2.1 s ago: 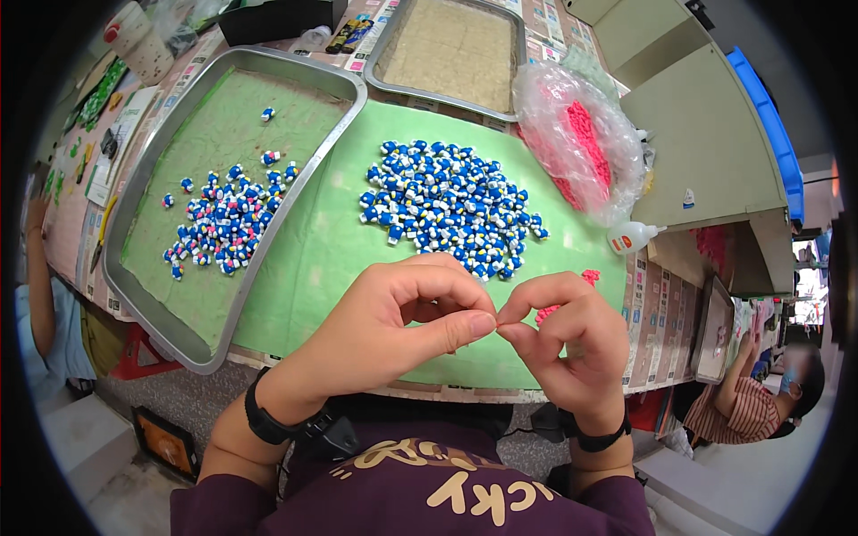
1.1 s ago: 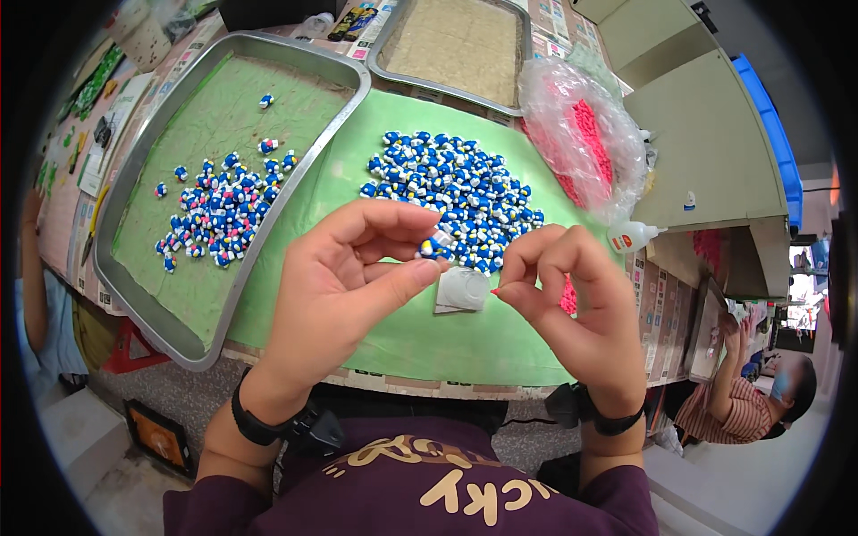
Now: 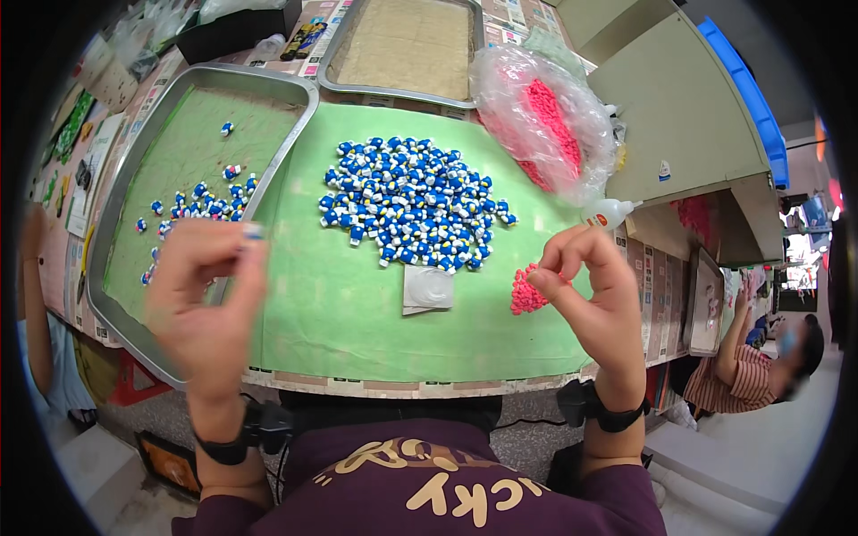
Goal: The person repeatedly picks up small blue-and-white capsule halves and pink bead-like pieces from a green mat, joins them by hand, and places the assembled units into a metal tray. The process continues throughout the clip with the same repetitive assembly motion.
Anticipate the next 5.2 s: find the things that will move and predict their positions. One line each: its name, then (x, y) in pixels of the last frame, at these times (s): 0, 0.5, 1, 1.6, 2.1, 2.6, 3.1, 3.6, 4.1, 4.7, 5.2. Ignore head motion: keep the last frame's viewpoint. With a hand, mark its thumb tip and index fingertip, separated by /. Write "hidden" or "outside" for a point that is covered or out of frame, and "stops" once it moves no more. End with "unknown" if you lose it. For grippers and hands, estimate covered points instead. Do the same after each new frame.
blue-and-white capsule piece: hidden hidden hidden hidden hidden hidden (365, 258) (424, 256) (422, 261) hidden hidden
small pink bead: hidden hidden hidden (478, 305) (457, 314) (457, 299) (448, 288) (436, 273) (425, 269) hidden hidden
left hand: (247, 248)/(238, 235) (335, 252)/(335, 226) (353, 248)/(356, 237) (455, 310)/(475, 295) (445, 315)/(447, 308) (415, 289)/(428, 282) (358, 270)/(369, 236) (412, 287)/(403, 236) (416, 290)/(413, 262) (173, 224)/(157, 199) (388, 267)/(389, 248)
right hand: (534, 284)/(562, 280) (522, 306)/(525, 305) (516, 296)/(514, 294) (484, 310)/(539, 321) (463, 320)/(507, 322) (474, 293)/(501, 298) (474, 277)/(473, 276) (448, 275)/(492, 281) (435, 277)/(477, 275) (528, 292)/(528, 292) (519, 295)/(519, 297)

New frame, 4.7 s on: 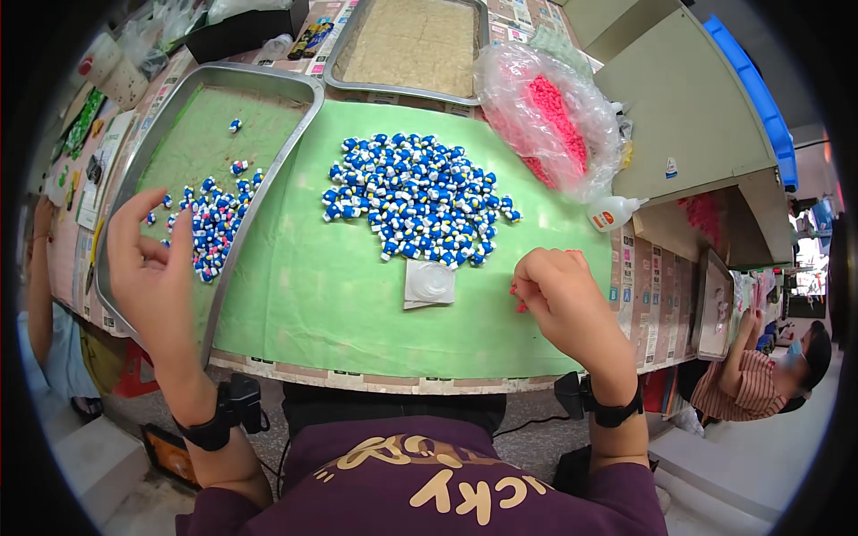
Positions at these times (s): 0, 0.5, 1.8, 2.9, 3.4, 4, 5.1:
blue-and-white capsule piece: hidden hidden hidden hidden (310, 212) (334, 230) hidden
small pink bead: hidden hidden (485, 311) (464, 291) (487, 201) hidden hidden
left hand: (185, 215)/(170, 191) (393, 261)/(393, 242) (456, 309)/(472, 298) (444, 300)/(448, 288) (307, 224)/(313, 193) (334, 243)/(341, 216) (438, 310)/(443, 309)
right hand: (531, 288)/(531, 288) (522, 291)/(522, 293) (486, 316)/(515, 324) (467, 302)/(489, 295) (557, 227)/(566, 222) (506, 208)/(505, 203) (476, 296)/(476, 299)

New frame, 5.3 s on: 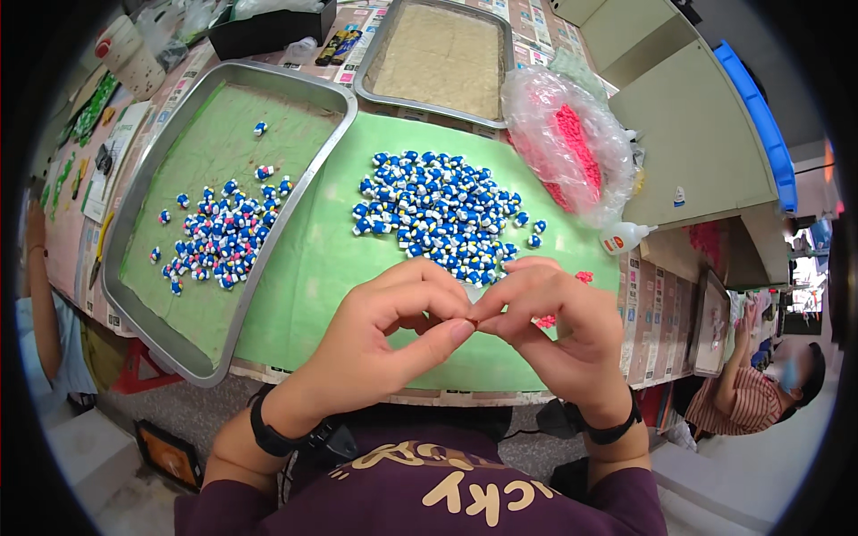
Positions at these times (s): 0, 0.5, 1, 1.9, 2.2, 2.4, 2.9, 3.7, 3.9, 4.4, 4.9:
blue-and-white capsule piece: hidden hidden (404, 275) (465, 271) (475, 296) (296, 232) hidden hidden hidden hidden hidden
small pink bead: hidden (482, 329) (478, 312) (470, 278) (476, 305) hidden hidden hidden hidden hidden hidden
small pink bead: hidden hidden hidden hidden hidden hidden hidden hidden (489, 299) (388, 309) (429, 324)
left hand: (466, 330)/(466, 326) (461, 335)/(473, 324) (402, 291)/(412, 254) (458, 299)/(456, 272) (453, 308)/(453, 289) (297, 251)/(284, 238) (354, 239)/(356, 212) (446, 293)/(468, 284) (479, 303)/(493, 298) (364, 232)/(376, 226) (391, 314)/(393, 302)
right hand: (493, 323)/(510, 322) (494, 323)/(524, 315) (494, 291)/(497, 286) (480, 281)/(524, 288) (506, 296)/(566, 283) (569, 281)/(599, 280) (544, 296)/(544, 296) (527, 299)/(544, 306) (508, 299)/(526, 312) (572, 271)/(597, 284) (567, 291)/(588, 306)

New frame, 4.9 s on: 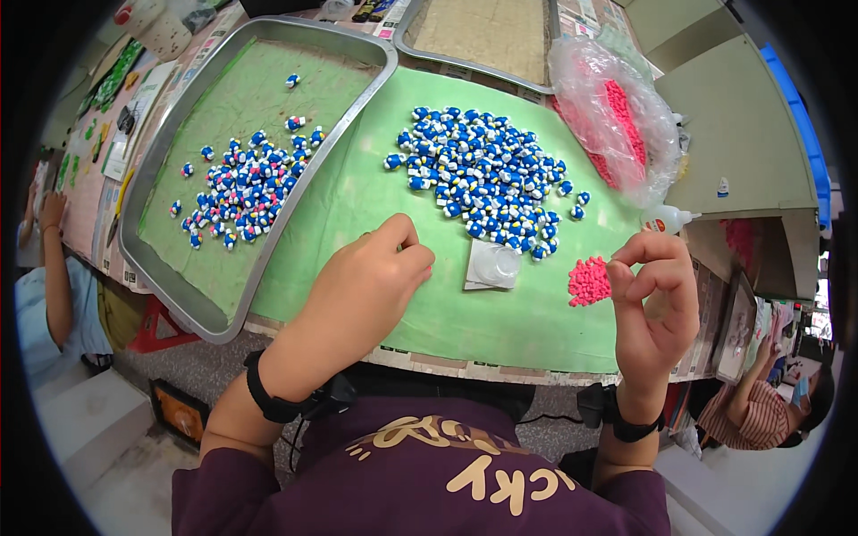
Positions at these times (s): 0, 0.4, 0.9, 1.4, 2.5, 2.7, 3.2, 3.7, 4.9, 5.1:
blue-and-white capsule piece: hidden (466, 285) (486, 306) (439, 241) (506, 233) (517, 262) (223, 175) hidden hidden hidden
small pink bead: (466, 285) (498, 300) (518, 326) hidden hidden (518, 272) hidden hidden hidden hidden
left hand: (422, 276)/(425, 263) (487, 304)/(490, 291) (503, 323)/(512, 309) (433, 253)/(448, 217) (495, 265)/(495, 236) (495, 284)/(502, 263) (229, 179)/(219, 162) (397, 179)/(401, 156) (517, 286)/(530, 273) (513, 290)/(529, 278)
right hand: (611, 266)/(632, 283) (536, 319)/(565, 330) (535, 325)/(564, 344) (540, 261)/(544, 259) (512, 248)/(562, 273) (531, 264)/(595, 264) (596, 262)/(601, 261) (583, 256)/(587, 254) (547, 286)/(590, 294) (548, 287)/(590, 292)

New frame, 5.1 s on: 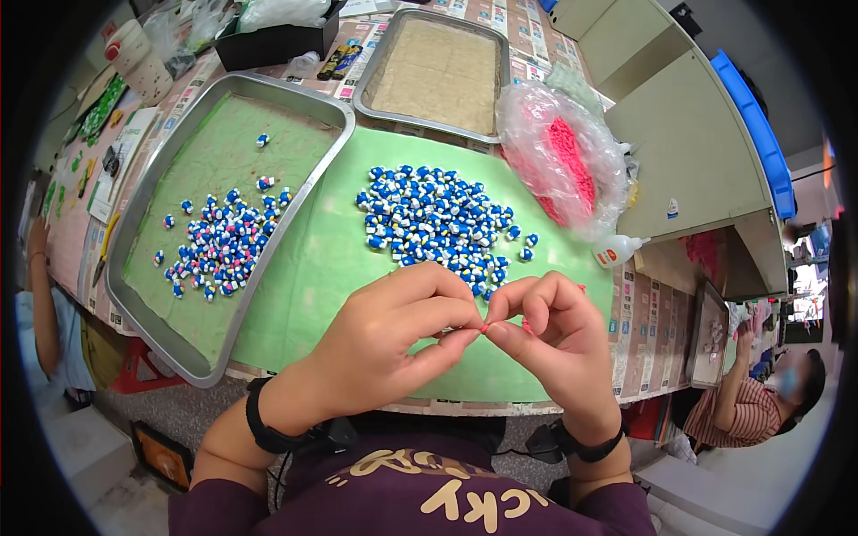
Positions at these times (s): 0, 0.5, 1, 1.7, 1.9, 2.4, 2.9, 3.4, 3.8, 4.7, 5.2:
blue-and-white capsule piece: hidden (396, 275) (444, 280) (456, 296) (379, 275) hidden hidden hidden hidden hidden hidden
small pink bead: (483, 328) (481, 317) (478, 304) (459, 305) (381, 283) hidden hidden hidden hidden hidden hidden
blue-and-white capsule piece: hidden hidden hidden hidden hidden hidden hidden hidden hidden (395, 290) (452, 285)
small pink bead: hidden hidden hidden hidden hidden hidden hidden (494, 324) (477, 354) (472, 318) (467, 293)
left hand: (462, 333)/(474, 322) (396, 292)/(409, 261) (428, 298)/(431, 263) (450, 325)/(440, 304) (379, 292)/(366, 277) (254, 233)/(248, 223) (374, 256)/(380, 239) (474, 331)/(489, 318) (467, 346)/(469, 356) (390, 305)/(404, 273) (437, 307)/(430, 276)
right hand: (493, 329)/(533, 329) (482, 309)/(499, 308) (488, 302)/(539, 308) (467, 307)/(518, 309) (538, 294)/(582, 293) (538, 300)/(542, 299) (535, 303)/(552, 302) (495, 327)/(523, 343) (486, 367)/(508, 368) (491, 307)/(483, 309) (479, 298)/(518, 302)

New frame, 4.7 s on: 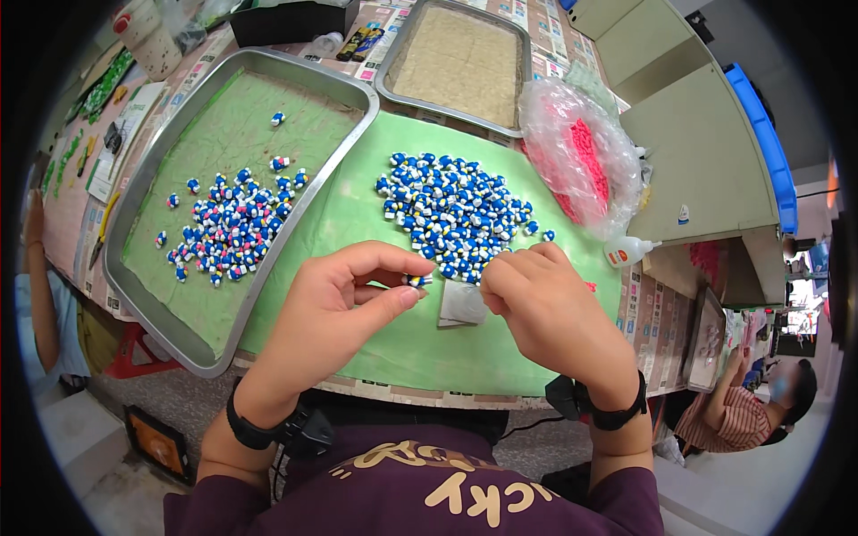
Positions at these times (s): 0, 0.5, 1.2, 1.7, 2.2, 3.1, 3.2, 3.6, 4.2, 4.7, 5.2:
blue-and-white capsule piece: (417, 280) (482, 279) (389, 252) hidden hidden hidden hidden hidden hidden hidden hidden
small pink bead: (500, 313) (499, 287) (391, 262) hidden hidden hidden hidden hidden hidden hidden hidden
blue-and-white capsule piece: hidden hidden hidden hidden hidden hidden hidden (497, 325) (453, 292) (418, 265) (467, 280)
small pink bead: hidden hidden hidden hidden hidden (503, 321) (507, 319) (511, 304) (491, 307) (496, 309) (502, 311)
left hand: (412, 295)/(427, 263) (466, 300)/(460, 268) (384, 265)/(376, 256) (262, 213)/(254, 196) (403, 236)/(408, 220) (497, 310)/(509, 313) (498, 311)/(510, 312) (499, 309)/(503, 298) (478, 313)/(479, 301) (416, 286)/(426, 249) (452, 293)/(462, 261)
right hand: (510, 301)/(504, 303) (509, 293)/(549, 298) (570, 283)/(599, 286) (544, 305)/(547, 302) (537, 304)/(536, 302) (509, 325)/(541, 332) (509, 323)/(545, 331) (513, 315)/(545, 325) (497, 311)/(536, 326) (514, 298)/(505, 300) (516, 311)/(549, 318)

